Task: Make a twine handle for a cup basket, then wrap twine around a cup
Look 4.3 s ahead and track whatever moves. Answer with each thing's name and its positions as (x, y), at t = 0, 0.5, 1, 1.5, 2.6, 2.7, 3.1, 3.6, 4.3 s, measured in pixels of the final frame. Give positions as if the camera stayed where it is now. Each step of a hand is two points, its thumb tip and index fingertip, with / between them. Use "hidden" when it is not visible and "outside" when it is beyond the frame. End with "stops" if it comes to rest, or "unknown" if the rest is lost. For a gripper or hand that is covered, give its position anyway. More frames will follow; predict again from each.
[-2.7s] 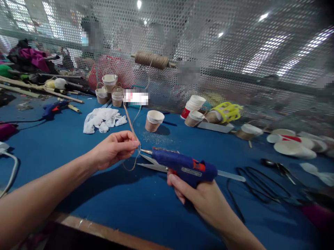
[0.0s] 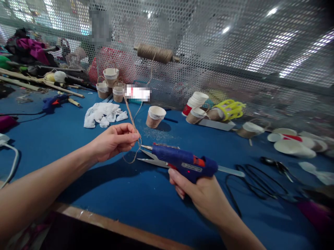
blue hot glue gun: (187, 162) (185, 163) (187, 164) (181, 153) (199, 136) (198, 135) (201, 144) stops
twine-wrapped handle strip: (131, 118) (131, 118) (130, 118) (130, 118) (129, 116) (129, 116) (145, 135) (156, 150) (166, 150)
strand of jute twine: (136, 115) (135, 115) (135, 115) (134, 115) (136, 114) (135, 114) (135, 123) (137, 130) (139, 128)
left hand: (140, 136)/(133, 137) (139, 134)/(132, 134) (138, 133)/(132, 134) (138, 132)/(131, 133) (139, 134)/(131, 134) (140, 134)/(131, 134) (151, 159)/(142, 159) (155, 179)/(146, 176) (149, 170)/(143, 176)
right hand: (169, 168)/(170, 177) (167, 171)/(168, 180) (168, 171)/(167, 178) (167, 161)/(163, 166) (192, 134)/(194, 143) (191, 133)/(196, 145) (153, 146)/(144, 136) (146, 166)/(148, 170) (152, 159)/(157, 164)

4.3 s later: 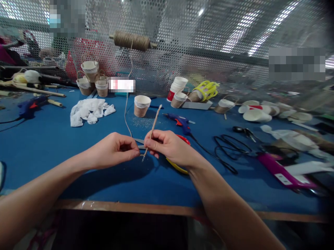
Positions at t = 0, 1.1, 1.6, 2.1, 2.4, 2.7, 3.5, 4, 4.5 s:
twine-wrapped handle strip: (152, 132) (151, 131) (152, 129) (152, 129) (152, 129) (153, 128) (157, 127) (153, 125) (156, 126)
left hand: (140, 152)/(135, 159) (140, 154)/(136, 160) (139, 154)/(134, 159) (140, 153)/(135, 158) (141, 152)/(137, 157) (143, 151)/(133, 155) (140, 148)/(128, 154) (142, 146)/(133, 152) (133, 148)/(133, 152)
right hand: (141, 142)/(146, 147) (138, 141)/(144, 146) (138, 138)/(145, 145) (138, 138)/(148, 145) (138, 138)/(151, 145) (138, 138)/(147, 146) (136, 139)/(142, 146) (138, 140)/(138, 142) (141, 135)/(144, 140)

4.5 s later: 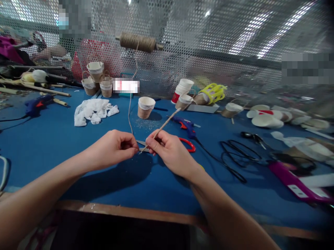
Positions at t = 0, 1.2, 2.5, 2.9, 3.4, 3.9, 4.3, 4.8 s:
twine-wrapped handle strip: (161, 129) (160, 129) (161, 127) (159, 126) (161, 126) (161, 126) (162, 126) (153, 124)
left hand: (136, 151)/(136, 155) (134, 153)/(134, 157) (141, 150)/(130, 157) (142, 146)/(133, 154) (135, 151)/(136, 155) (136, 151)/(136, 156) (141, 152)/(135, 157) (139, 149)/(130, 157)
right hand: (145, 138)/(147, 143) (143, 137)/(147, 144) (139, 141)/(145, 144) (144, 139)/(144, 143) (146, 137)/(147, 140) (144, 138)/(149, 144) (141, 140)/(148, 147) (138, 143)/(139, 143)

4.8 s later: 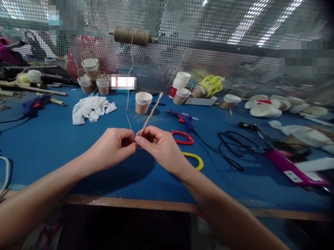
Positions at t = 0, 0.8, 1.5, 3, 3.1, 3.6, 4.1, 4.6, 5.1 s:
twine-wrapped handle strip: (149, 118) (158, 121) (157, 118) (166, 119) (164, 119) (160, 119) (165, 117) (164, 117) (161, 119)
left hand: (137, 143)/(128, 151) (137, 147)/(134, 150) (138, 149)/(135, 153) (141, 147)/(135, 151) (140, 145)/(136, 151) (140, 143)/(133, 148) (138, 142)/(139, 146) stops
right hand: (136, 137)/(136, 138) (141, 131)/(148, 135) (139, 131)/(148, 134) (139, 130)/(149, 136) (139, 130)/(149, 137) (140, 136)/(142, 140) (144, 129)/(148, 133) (143, 129)/(151, 137) (140, 130)/(149, 137)

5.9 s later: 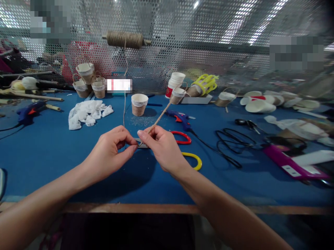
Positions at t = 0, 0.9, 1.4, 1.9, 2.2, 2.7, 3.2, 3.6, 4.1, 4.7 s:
twine-wrapped handle strip: (157, 122) (166, 152) (165, 178) (142, 171) (141, 164) (134, 165) (134, 163) (124, 159) (134, 140) (114, 152)
strand of jute twine: (124, 110) (123, 106) (119, 104) (123, 105) (123, 104) (123, 104) (124, 104) (124, 105) (123, 104) (124, 109)
left hand: (135, 145)/(136, 148) (126, 135)/(129, 137) (129, 141)/(131, 141) (133, 136)/(134, 137) (136, 136)/(135, 137) (136, 142)/(132, 142) (138, 140)/(135, 141) (138, 138)/(133, 141) (135, 139)/(133, 143) (131, 131)/(126, 133)
right hand: (139, 130)/(144, 137) (138, 141)/(138, 137) (136, 140)/(140, 149) (135, 142)/(138, 146) (135, 142)/(137, 145) (144, 134)/(138, 133) (141, 137)/(141, 143) (141, 138)/(142, 145) (140, 138)/(140, 143) (161, 123)/(156, 116)

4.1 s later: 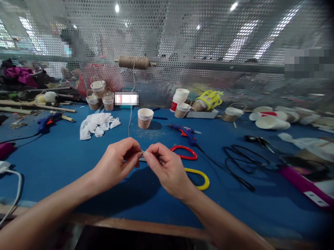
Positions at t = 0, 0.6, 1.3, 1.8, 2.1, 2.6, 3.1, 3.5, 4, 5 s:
twine-wrapped handle strip: (140, 154) (120, 165) (124, 155) (126, 160) (130, 163) (132, 167) (132, 167) (127, 169) (125, 166) (122, 161)
scissors with red and yellow handles: (182, 161) (182, 161) (168, 161) (169, 160) (161, 160) (157, 160) (157, 159) (164, 149) (175, 152) (175, 152)
left hand: (140, 154)/(139, 158) (137, 146)/(132, 147) (128, 130)/(126, 135) (127, 131)/(125, 135) (130, 135)/(128, 139) (137, 143)/(133, 145) (137, 144)/(132, 146) (137, 144)/(134, 147) (143, 157)/(142, 163) (147, 155)/(146, 162)
right hand: (145, 153)/(146, 158) (166, 139)/(161, 132) (182, 172)/(167, 151) (164, 177)/(164, 157) (151, 175)/(155, 152) (147, 170)/(153, 152) (147, 168)/(153, 156) (165, 156)/(164, 144) (143, 153)/(142, 159) (150, 148)/(151, 152)

